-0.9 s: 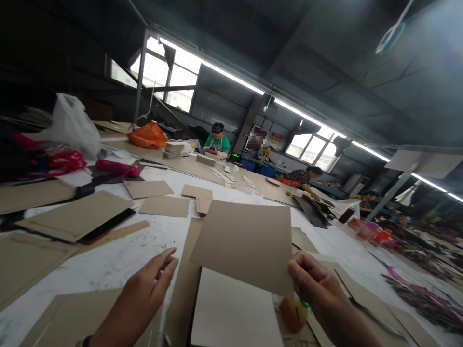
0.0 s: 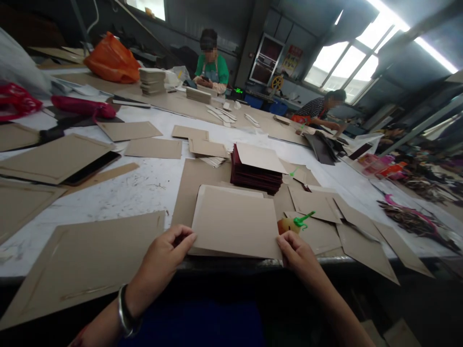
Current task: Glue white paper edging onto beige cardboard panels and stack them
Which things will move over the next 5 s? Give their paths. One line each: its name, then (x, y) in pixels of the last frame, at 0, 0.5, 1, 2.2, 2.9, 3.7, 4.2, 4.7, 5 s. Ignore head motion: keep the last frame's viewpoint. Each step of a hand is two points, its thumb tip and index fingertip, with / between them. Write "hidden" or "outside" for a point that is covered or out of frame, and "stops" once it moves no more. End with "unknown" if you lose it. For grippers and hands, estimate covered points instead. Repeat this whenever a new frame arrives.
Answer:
beige cardboard panel: (236, 223) (235, 227) (231, 225) (227, 232) (232, 229) (233, 227) (229, 229) (227, 229) (231, 226)
right hand: (278, 237)/(284, 250) (272, 236)/(276, 248) (269, 237)/(275, 248) stops

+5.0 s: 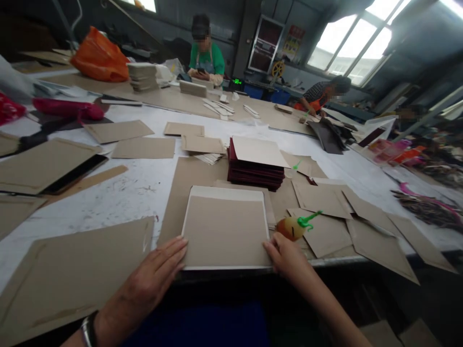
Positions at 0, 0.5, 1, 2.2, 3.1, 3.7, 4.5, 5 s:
amber glue bottle with green nozzle: (291, 228) (291, 228) (291, 228) (291, 228) (272, 260) (224, 274) (234, 279) (267, 281)
left hand: (178, 269)/(193, 251) (172, 272)/(193, 254) (179, 271)/(201, 256) (174, 265)/(203, 257) (182, 244)/(184, 243) (178, 244)/(175, 252) stops
right hand: (267, 244)/(272, 253) (268, 246)/(271, 254) (268, 245)/(269, 252) (210, 242)/(217, 212) (272, 267)/(265, 236) (229, 288)/(209, 264) (236, 294)/(225, 271) (264, 297)/(258, 281)

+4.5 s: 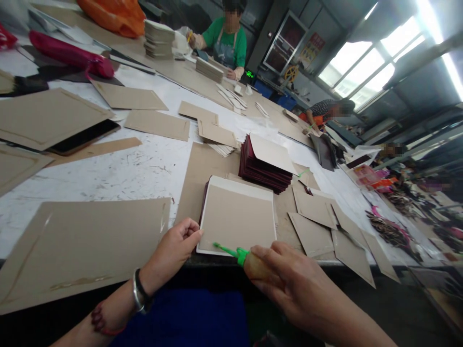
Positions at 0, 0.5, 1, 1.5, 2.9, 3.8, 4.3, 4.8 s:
amber glue bottle with green nozzle: (259, 267) (287, 271) (290, 279) (277, 269) (318, 282) (313, 283) (329, 245) (294, 225)
right hand: (263, 280)/(251, 259) (287, 284)/(279, 271) (287, 291)/(279, 272) (273, 281)/(264, 266) (308, 289)/(303, 279) (309, 288)/(301, 274) (328, 241)/(326, 231) (290, 229)/(302, 223)

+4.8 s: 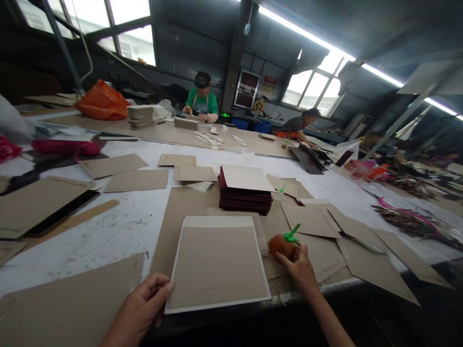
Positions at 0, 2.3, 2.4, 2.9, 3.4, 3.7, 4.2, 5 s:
bunch of white paper strips: hidden (198, 183) (199, 183) (189, 171) (190, 229) (169, 322) outside outside
white paper edging strip: hidden hidden hidden hidden (193, 229) (176, 314) outside (206, 305)
left hand: (176, 281)/(171, 292) (201, 187)/(201, 185) (201, 188)/(200, 186) (185, 173)/(187, 173) (177, 200)/(186, 196) (168, 295)/(181, 285) outside/(184, 342) outside

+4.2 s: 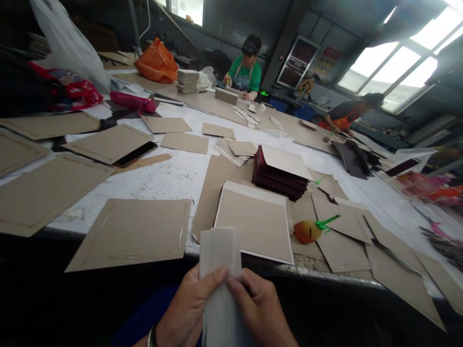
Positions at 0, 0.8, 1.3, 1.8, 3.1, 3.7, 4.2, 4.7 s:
bunch of white paper strips: (219, 284) (215, 302) (220, 270) (219, 270) hidden (223, 269) stops
white paper edging strip: (226, 281) (247, 245) (247, 232) (248, 233) (250, 241) stops
left hand: (230, 265)/(233, 264) (213, 287)/(223, 273) (217, 264)/(221, 236) (218, 264)/(220, 234) unknown
right hand: (228, 279)/(232, 299) (242, 241)/(254, 257) (239, 231)/(252, 239) (239, 232)/(248, 244) (293, 252)/(298, 263) (288, 249)/(289, 252) (287, 249)/(290, 248) (287, 250)/(289, 247)

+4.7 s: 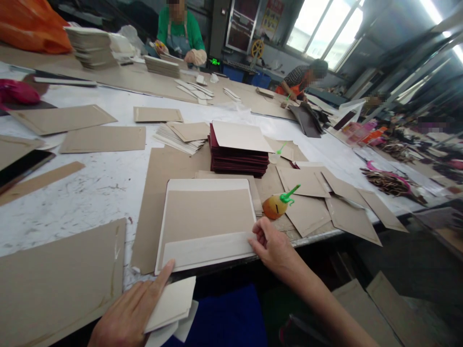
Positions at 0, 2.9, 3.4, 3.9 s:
beige cardboard panel: (208, 220) (73, 175) (69, 187) (48, 200)
white-lined maroon cover: (208, 218) (74, 175) (69, 187) (48, 200)
bunch of white paper strips: (172, 308) hidden hidden (124, 303)
white paper edging strip: (210, 249) (70, 197) (72, 209) (74, 215)
right hand: (254, 241)/(255, 237) (134, 178)/(132, 179) (134, 190)/(142, 188) (238, 229)/(239, 230)

